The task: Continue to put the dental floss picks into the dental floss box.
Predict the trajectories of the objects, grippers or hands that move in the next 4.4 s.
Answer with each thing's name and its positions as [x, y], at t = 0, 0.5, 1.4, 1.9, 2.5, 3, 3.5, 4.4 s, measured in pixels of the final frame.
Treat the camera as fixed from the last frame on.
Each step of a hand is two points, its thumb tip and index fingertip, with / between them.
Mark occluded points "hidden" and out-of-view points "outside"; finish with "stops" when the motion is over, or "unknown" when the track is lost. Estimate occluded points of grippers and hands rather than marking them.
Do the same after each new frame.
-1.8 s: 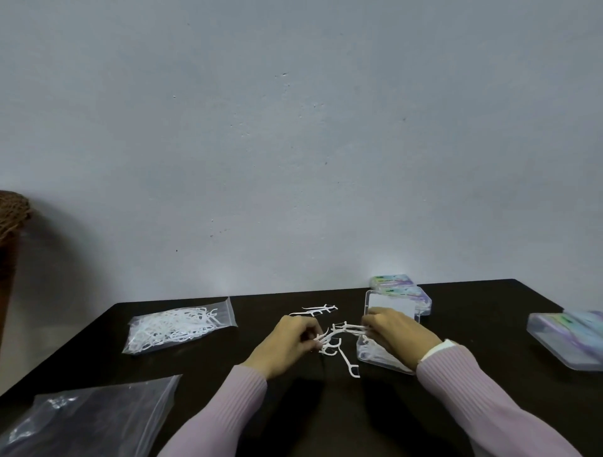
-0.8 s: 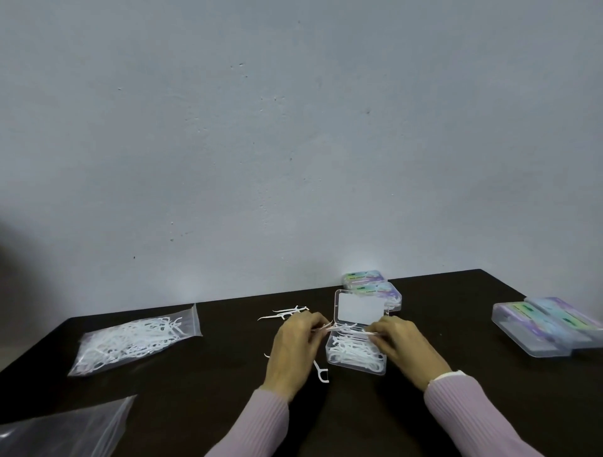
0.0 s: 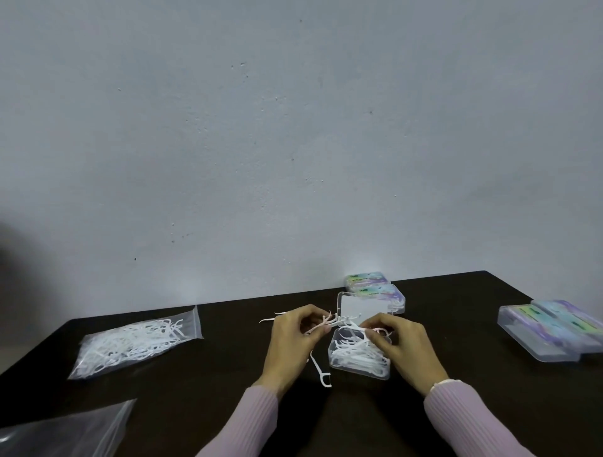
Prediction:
small bunch of white floss picks: [329, 321] [333, 324] [336, 313] [353, 336] hidden hidden hidden hidden
white floss pick: [319, 371] [319, 371] [319, 371] [319, 371] [319, 371] [319, 371] [319, 371] [288, 327]
pair of white floss picks: [276, 364] [276, 364] [276, 364] [276, 364] [276, 364] [276, 364] [288, 369] [257, 331]
left hand: [331, 324]/[333, 316] [336, 325]/[339, 317] [333, 316]/[333, 310] [361, 338]/[361, 329] [334, 337]/[342, 325] [339, 335]/[350, 329] [287, 352]/[295, 341] [261, 335]/[260, 335]
right hand: [363, 333]/[358, 330] [355, 340]/[359, 323] [363, 338]/[361, 332] [386, 331]/[379, 327] [365, 339]/[362, 337] [363, 338]/[363, 338] [319, 365]/[321, 353] [292, 324]/[289, 303]

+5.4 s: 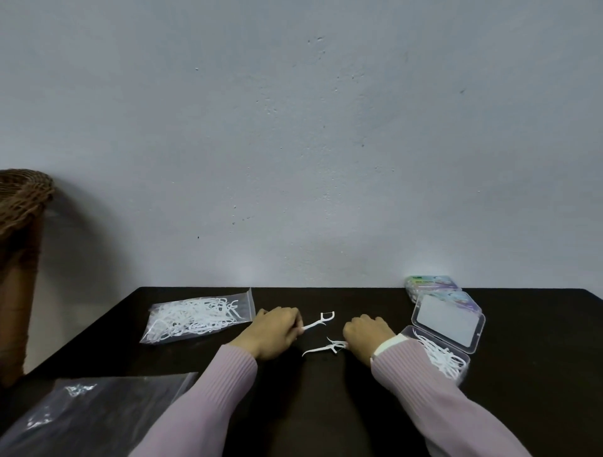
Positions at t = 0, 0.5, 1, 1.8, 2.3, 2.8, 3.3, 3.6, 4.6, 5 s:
clear hinged floss box: [440, 341] [440, 341] [440, 341] [440, 341] [440, 341] [440, 341] [440, 341] [440, 341] [467, 364] [466, 357]
white floss pick: [336, 343] [345, 343] [425, 333] hidden hidden hidden hidden hidden hidden hidden
pair of white floss picks: [318, 321] [329, 320] [408, 334] [437, 349] hidden hidden hidden hidden hidden hidden
white floss pick: [343, 344] [345, 342] [425, 332] hidden hidden hidden hidden hidden hidden hidden
white floss pick: [320, 350] [320, 350] [320, 350] [320, 350] [320, 350] [320, 350] [340, 361] [332, 364] hidden hidden
left hand: [303, 322]/[302, 323] [314, 319]/[314, 322] [377, 323]/[381, 326] [406, 339]/[414, 336] [428, 343]/[426, 339] [434, 356]/[437, 344] [344, 354]/[357, 337] [320, 357]/[325, 355] [437, 345]/[440, 334] [428, 352]/[426, 343]
right hand: [349, 336]/[347, 324] [367, 329]/[361, 321] [429, 328]/[428, 315] [447, 351]/[441, 350] [445, 363]/[453, 351] [446, 367]/[448, 355] [409, 355]/[405, 350] [382, 360]/[376, 345] [465, 368]/[458, 354] [455, 374]/[453, 327]

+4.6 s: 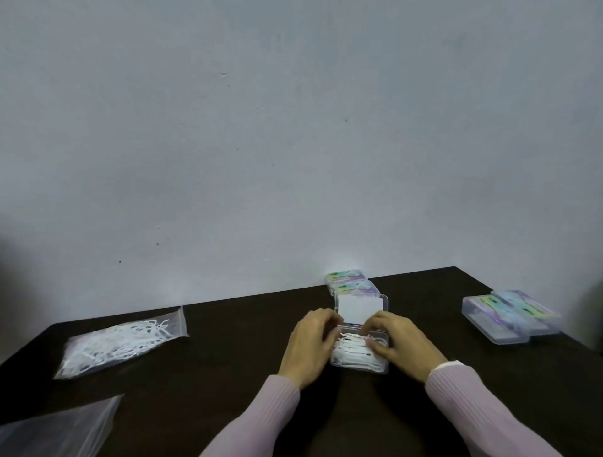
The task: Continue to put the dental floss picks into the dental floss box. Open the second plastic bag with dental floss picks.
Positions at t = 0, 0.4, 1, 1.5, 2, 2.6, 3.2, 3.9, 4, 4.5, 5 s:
clear hinged floss box: [361, 334] [363, 330] [408, 325] [418, 327] stops
zip bag of floss picks: [121, 343] [121, 343] [121, 343] [121, 343] [121, 343] [119, 337] [167, 344] [230, 328] [231, 328] [233, 336] [225, 341]
left hand: [341, 324]/[343, 315] [338, 332]/[337, 326] [381, 343]/[385, 328] [346, 336]/[352, 321] [218, 343]/[231, 331] [117, 342]/[98, 327] [144, 339]/[113, 352] [213, 334]/[196, 295] [219, 341]/[196, 294] [220, 329]/[203, 305] [202, 329]/[176, 308]
right hand: [361, 338]/[357, 328] [352, 344]/[353, 308] [402, 341]/[399, 316] [372, 340]/[365, 314] [259, 353]/[251, 333] [175, 327]/[190, 323] [198, 332]/[214, 325] [262, 315]/[257, 305] [268, 315]/[265, 304] [260, 334]/[259, 323] [273, 323]/[263, 318]

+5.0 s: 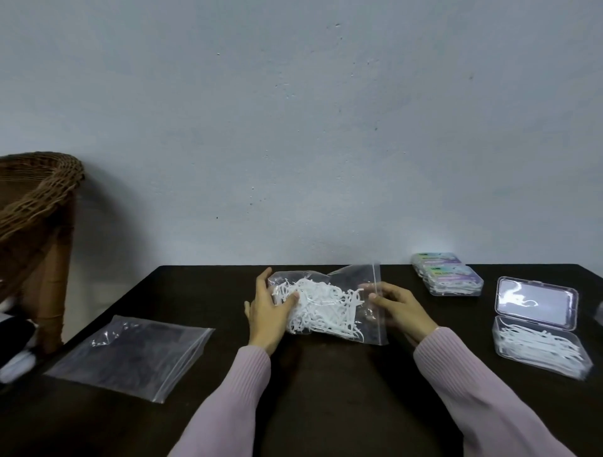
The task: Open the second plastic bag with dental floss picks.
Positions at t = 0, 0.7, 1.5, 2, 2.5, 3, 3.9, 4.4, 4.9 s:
zip bag of floss picks: [327, 304] [309, 307] [313, 310] [309, 310] [312, 309] [323, 306] [322, 294] [326, 297] [325, 298]
left hand: [296, 290]/[271, 267] [366, 300]/[348, 293] [356, 310]/[354, 305] [348, 292]/[350, 310] [339, 295]/[337, 317] [343, 290]/[337, 307] [312, 299]/[307, 262] [324, 318]/[312, 286] [323, 302]/[312, 272]
right hand: [367, 295]/[358, 289] [349, 294]/[341, 289] [351, 302]/[349, 295] [344, 295]/[338, 308] [347, 301]/[356, 318] [375, 292]/[369, 303] [375, 280]/[380, 273] [344, 304]/[342, 278] [349, 301]/[351, 287]

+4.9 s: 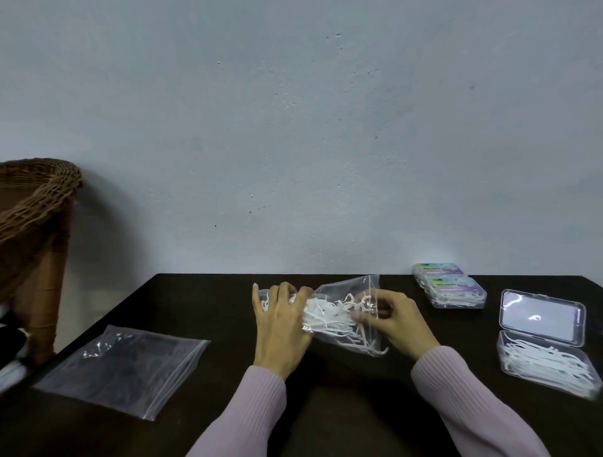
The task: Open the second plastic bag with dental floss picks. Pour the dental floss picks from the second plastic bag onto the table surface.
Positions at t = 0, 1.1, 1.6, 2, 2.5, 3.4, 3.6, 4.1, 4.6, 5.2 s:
zip bag of floss picks: [323, 311] [313, 306] [319, 307] [298, 301] [293, 300] [307, 303] [312, 305] [289, 295] [304, 297] [317, 305]
tangled bunch of white floss picks: [358, 325] [359, 336] [361, 330] [376, 315] [369, 335] [350, 329] [348, 333] [377, 334] [379, 351] [379, 351]
left hand: [322, 314]/[310, 283] [308, 309]/[297, 279] [305, 329]/[300, 291] [287, 317]/[280, 286] [282, 316]/[273, 286] [300, 322]/[288, 290] [306, 324]/[295, 290] [282, 317]/[269, 287] [299, 323]/[281, 290] [307, 320]/[293, 276]
right hand: [349, 314]/[351, 299] [351, 325]/[349, 321] [342, 341]/[342, 339] [368, 325]/[366, 328] [369, 350]/[360, 330] [346, 330]/[337, 316] [343, 339]/[343, 333] [369, 328]/[368, 324] [369, 303]/[365, 302] [367, 311]/[355, 300]

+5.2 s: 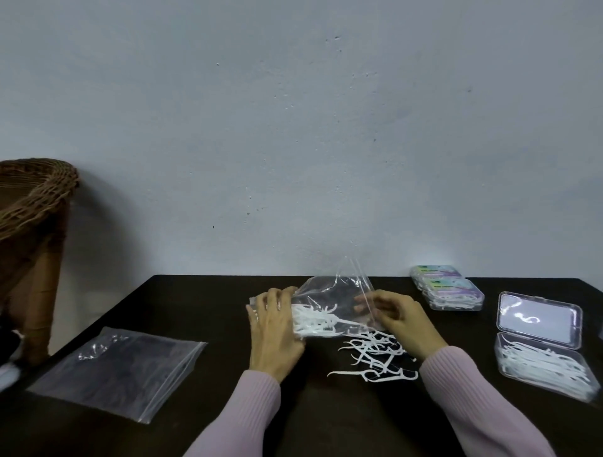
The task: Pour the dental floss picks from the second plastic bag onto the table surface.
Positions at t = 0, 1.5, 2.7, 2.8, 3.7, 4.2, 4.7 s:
zip bag of floss picks: [316, 307] [311, 305] [281, 295] [281, 294] [290, 291] [300, 298] [322, 306]
tangled bunch of white floss picks: hidden [357, 309] [364, 336] [361, 339] [365, 345] stops
left hand: [305, 322]/[291, 278] [299, 328]/[287, 288] [268, 309]/[249, 282] [267, 308]/[250, 281] [272, 307]/[251, 280] [285, 309]/[266, 282] [305, 331]/[296, 284]
right hand: [365, 313]/[353, 301] [365, 315]/[362, 305] [378, 333]/[374, 318] [366, 329]/[362, 311] [383, 301]/[380, 296] [352, 310]/[344, 307] [354, 318]/[348, 291]

